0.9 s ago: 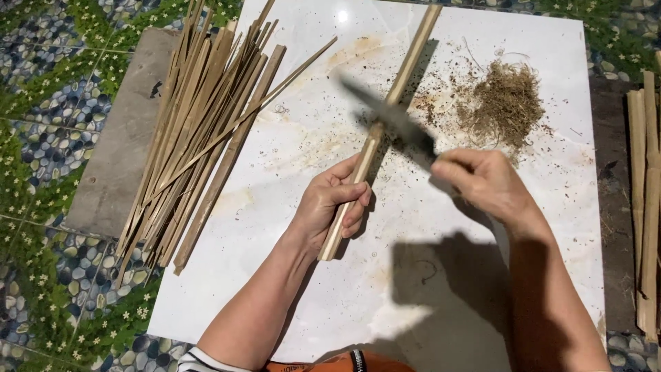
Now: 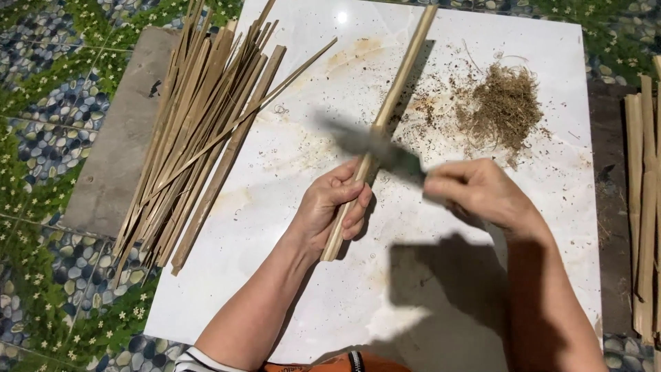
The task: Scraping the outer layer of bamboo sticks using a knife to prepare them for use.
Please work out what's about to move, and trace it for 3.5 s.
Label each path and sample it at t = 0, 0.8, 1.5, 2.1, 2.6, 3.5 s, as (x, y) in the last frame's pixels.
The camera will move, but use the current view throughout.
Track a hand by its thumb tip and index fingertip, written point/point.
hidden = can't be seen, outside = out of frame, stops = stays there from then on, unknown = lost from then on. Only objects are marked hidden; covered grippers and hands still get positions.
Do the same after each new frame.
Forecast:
bamboo stick: (378, 132) (372, 127) (363, 123) (372, 142) (376, 147) (384, 163)
knife with dark blade: (395, 158) (383, 150) (367, 151) (387, 147) (417, 112) (443, 108)
left hand: (360, 181)/(372, 159) (353, 171)/(366, 142) (353, 174)/(358, 157) (361, 181)/(364, 152) (365, 186)/(367, 152) (368, 182)/(386, 164)
right hand: (426, 187)/(418, 191) (428, 189)/(416, 176) (402, 189)/(399, 178) (425, 185)/(420, 177) (440, 161)/(437, 155) (465, 155)/(467, 153)

